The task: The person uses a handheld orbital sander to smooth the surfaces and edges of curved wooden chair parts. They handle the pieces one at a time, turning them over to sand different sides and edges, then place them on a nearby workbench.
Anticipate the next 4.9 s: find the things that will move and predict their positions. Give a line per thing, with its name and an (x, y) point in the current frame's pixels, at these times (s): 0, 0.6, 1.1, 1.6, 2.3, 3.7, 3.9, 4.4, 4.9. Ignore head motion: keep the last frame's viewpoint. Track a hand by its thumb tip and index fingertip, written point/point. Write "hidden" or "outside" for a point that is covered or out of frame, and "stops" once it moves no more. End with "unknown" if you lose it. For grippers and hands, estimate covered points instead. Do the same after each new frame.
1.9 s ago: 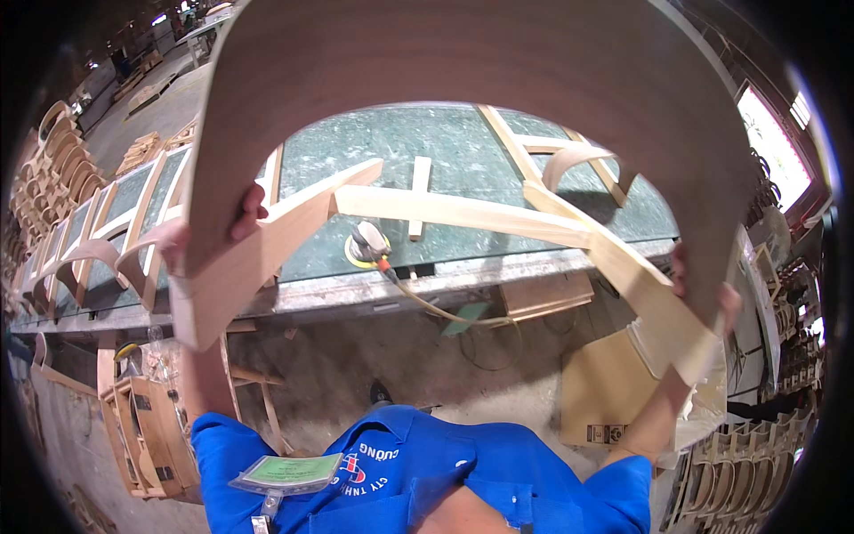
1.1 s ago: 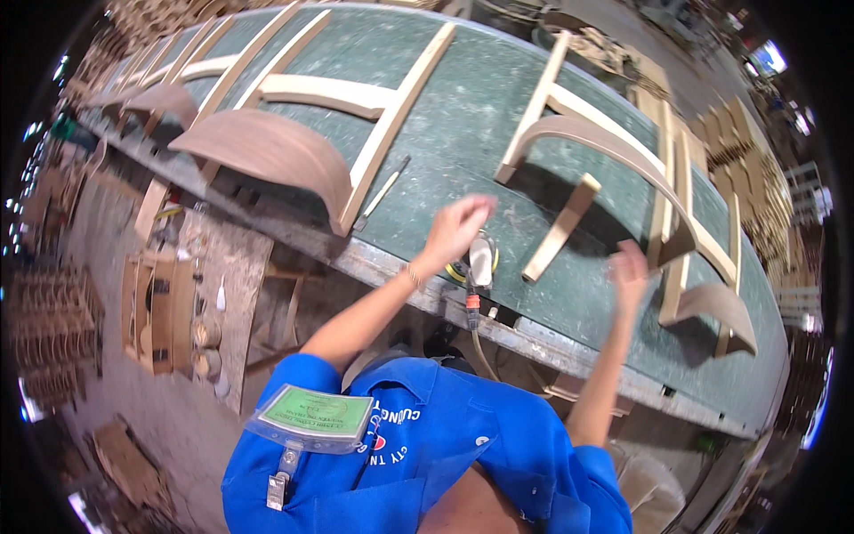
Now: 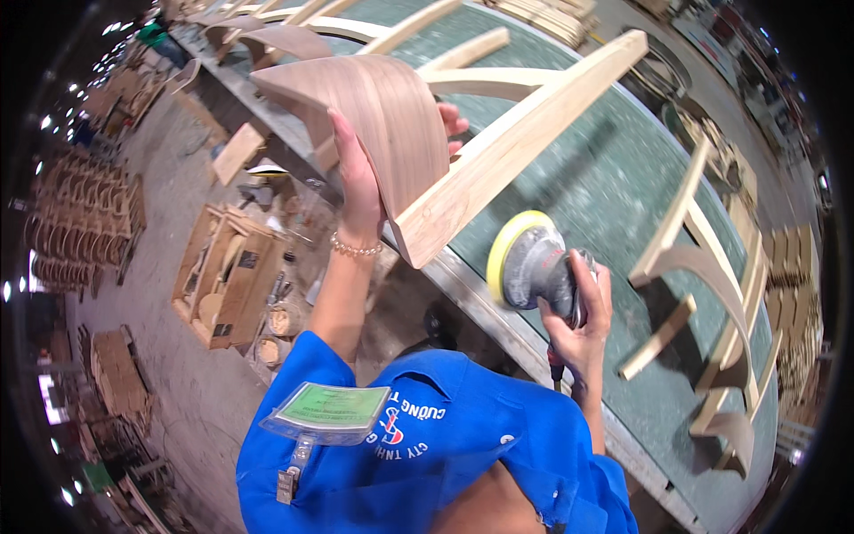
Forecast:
wooden chair frame with curved backrest: (400, 127) (347, 81) (353, 81) (472, 51) (359, 82) (326, 70) (325, 66) (324, 62) (312, 51)
orbital sander with yellow pad: (534, 264) (396, 197) (403, 194) (290, 88) (590, 241) (561, 305) stops
left hand: (329, 109)/(433, 89) (272, 64)/(373, 42) (267, 70)/(366, 44) (250, 63)/(343, 27) (274, 76)/(375, 47) (315, 274)/(315, 273) (285, 288)/(283, 292) (277, 293)/(278, 294) (278, 284)/(276, 285)
right hand: (543, 306)/(567, 254) (446, 265)/(379, 195) (451, 268)/(390, 204) (357, 136)/(271, 80) (595, 258)/(634, 222) (417, 104)/(407, 52) (411, 101)/(406, 47) (402, 89)/(395, 37) (401, 92)/(399, 37)

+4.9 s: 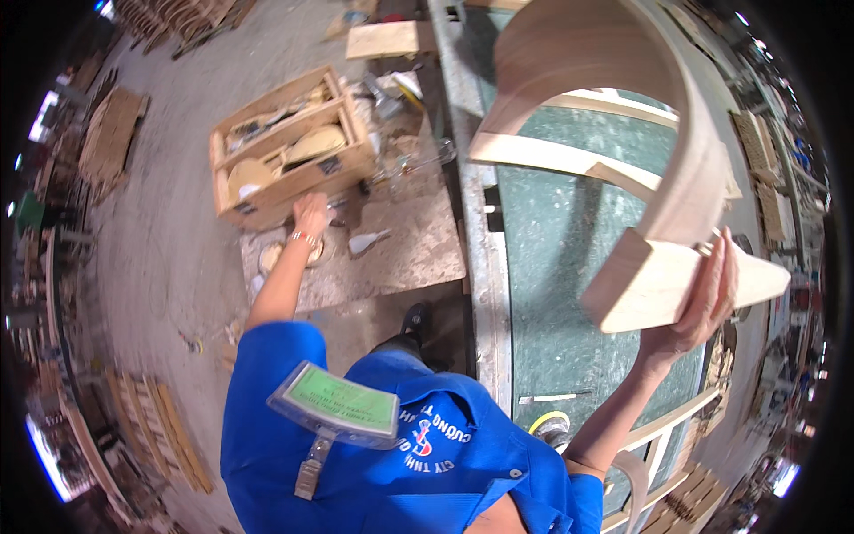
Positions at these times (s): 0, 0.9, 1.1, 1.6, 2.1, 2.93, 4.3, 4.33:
wooden chair frame with curved backrest: (660, 133) (726, 222) (717, 243) (718, 255) (715, 253) (633, 267) (635, 273) (629, 276)
small white chalk stick: hidden (712, 346) (674, 322) (674, 326) (673, 378) hidden hidden hidden
left hand: (327, 206)/(324, 204) (640, 358)/(659, 283) (611, 378)/(629, 322) (608, 380)/(634, 319) (612, 388)/(638, 340) (557, 304)/(568, 296) (507, 116)/(501, 104) (510, 136)/(508, 129)
right hand: (663, 257)/(718, 239) (695, 348)/(727, 336) (659, 333)/(686, 332) (665, 339)/(684, 336) (656, 370)/(680, 361) (658, 416)/(638, 399) (670, 415)/(660, 391) (660, 420)/(649, 396)

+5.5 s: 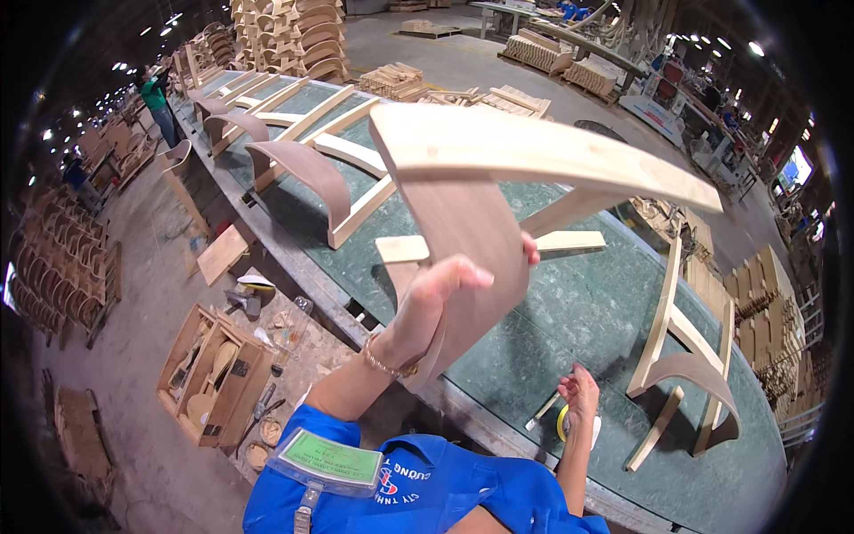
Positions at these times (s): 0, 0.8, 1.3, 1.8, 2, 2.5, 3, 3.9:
wooden chair frame with curved backrest: (474, 240) (453, 314) (458, 329) (456, 346) (460, 341) (465, 343) (465, 344) (533, 344)
small white chalk stick: hidden hidden hidden hidden hidden (455, 316) (425, 297) hidden
left hand: (485, 273)/(516, 226) (480, 371)/(506, 314) (502, 395)/(531, 350) (526, 326)/(542, 289) (533, 337)/(552, 289) (546, 374)/(547, 327) (550, 379)/(552, 321) (542, 177)/(570, 163)
right hand: (578, 365)/(573, 362) (588, 360)/(586, 349) (591, 359)/(590, 349) (573, 361)/(566, 357) (552, 355)/(546, 353) (457, 316)/(458, 314) (423, 293)/(427, 290) (542, 331)/(530, 333)

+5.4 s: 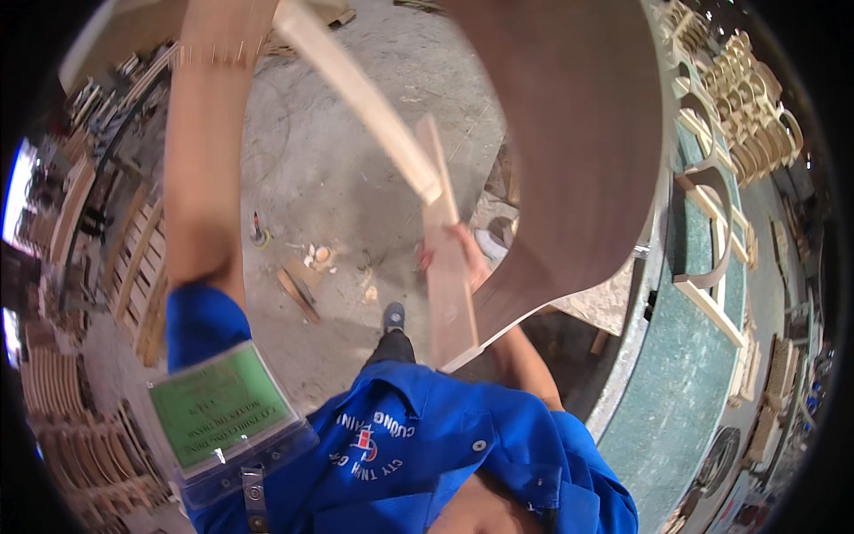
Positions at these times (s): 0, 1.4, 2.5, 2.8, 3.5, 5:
wooden chair frame with curved backrest: (547, 174) (475, 129) (474, 220) (462, 217) hidden (625, 240)
wooden chair frame with curved backrest: (714, 220) (714, 220) (714, 220) (714, 220) (714, 220) (710, 254)
thin white-handled scraper: hidden hidden (591, 503) (591, 503) outside (663, 390)
right hand: (447, 224)/(426, 237) (403, 232)/(380, 242) (533, 436)/(532, 435) (563, 469)/(558, 465) outside (645, 422)/(648, 429)

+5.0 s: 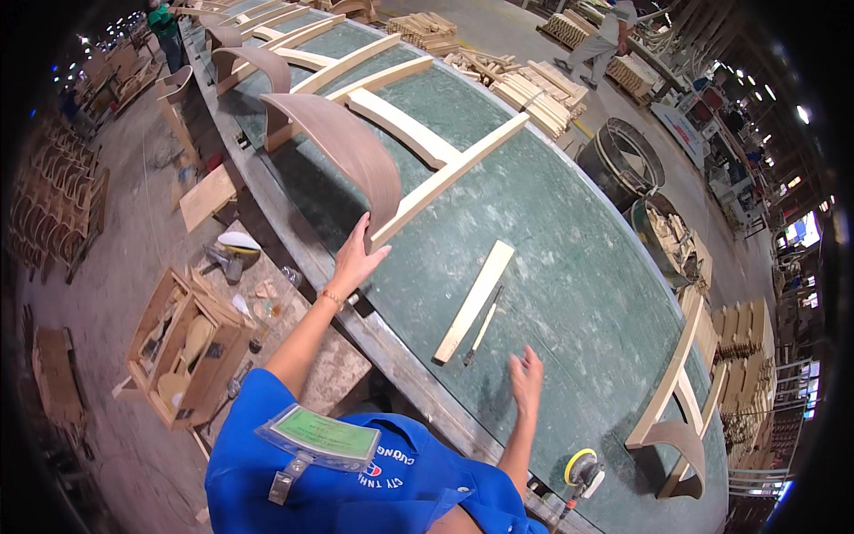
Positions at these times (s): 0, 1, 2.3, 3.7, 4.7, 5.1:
wooden chair frame with curved backrest: (358, 147) (349, 202) (385, 262) (396, 269) (400, 276) (402, 279)
orbital sander with yellow pad: (583, 471) (581, 466) (469, 421) (451, 443) (483, 444) (487, 438)
left hand: (388, 242)/(374, 217) (252, 180)/(380, 160) (299, 252)/(415, 225) (304, 263)/(414, 232) (310, 261)/(422, 230) (330, 274)/(440, 245)
right hand: (513, 357)/(529, 344) (585, 464)/(611, 453) (481, 424)/(474, 392) (471, 443)/(453, 422) (499, 436)/(496, 406) (503, 413)/(516, 378)

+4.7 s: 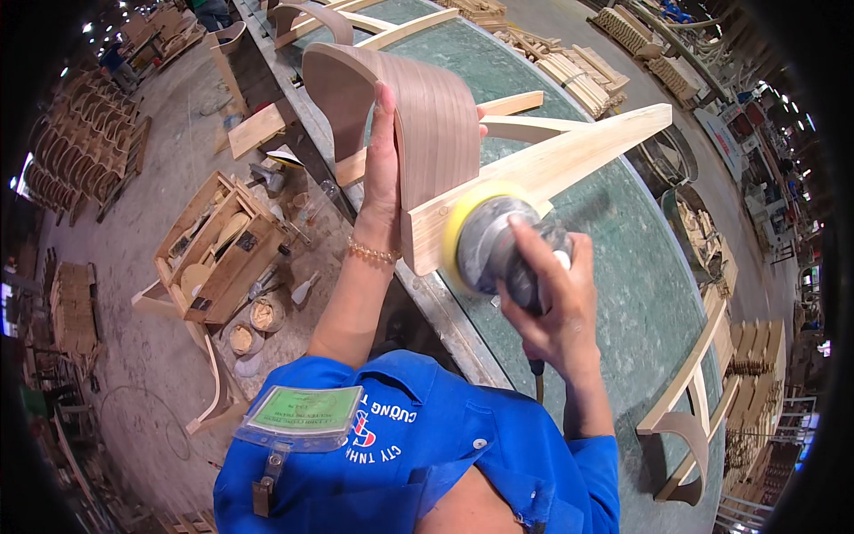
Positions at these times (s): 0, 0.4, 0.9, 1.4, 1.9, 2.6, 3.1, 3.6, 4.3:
wooden chair frame with curved backrest: (438, 133) (438, 132) (426, 120) (425, 69) (413, 56) (498, 138) (526, 121) (566, 82) (413, 85)
orbital sander with yellow pad: (500, 244) (504, 230) (484, 213) (565, 309) (554, 336) (551, 336) (551, 336) (551, 336) (564, 350)
left hand: (376, 82)/(459, 96) (390, 87)/(472, 105) (394, 103)/(465, 109) (429, 32)/(496, 43) (397, 7)/(457, 6) (391, 138)/(445, 129) (385, 79)/(411, 75) outside (404, 130)/(427, 89)
right hand: (515, 301)/(513, 224) (520, 275)/(531, 202) (526, 253)/(545, 181) (577, 313)/(609, 282) (558, 343)/(587, 322) (620, 292)/(570, 254) (591, 296)/(556, 280) (530, 270)/(498, 251) (563, 353)/(594, 336)

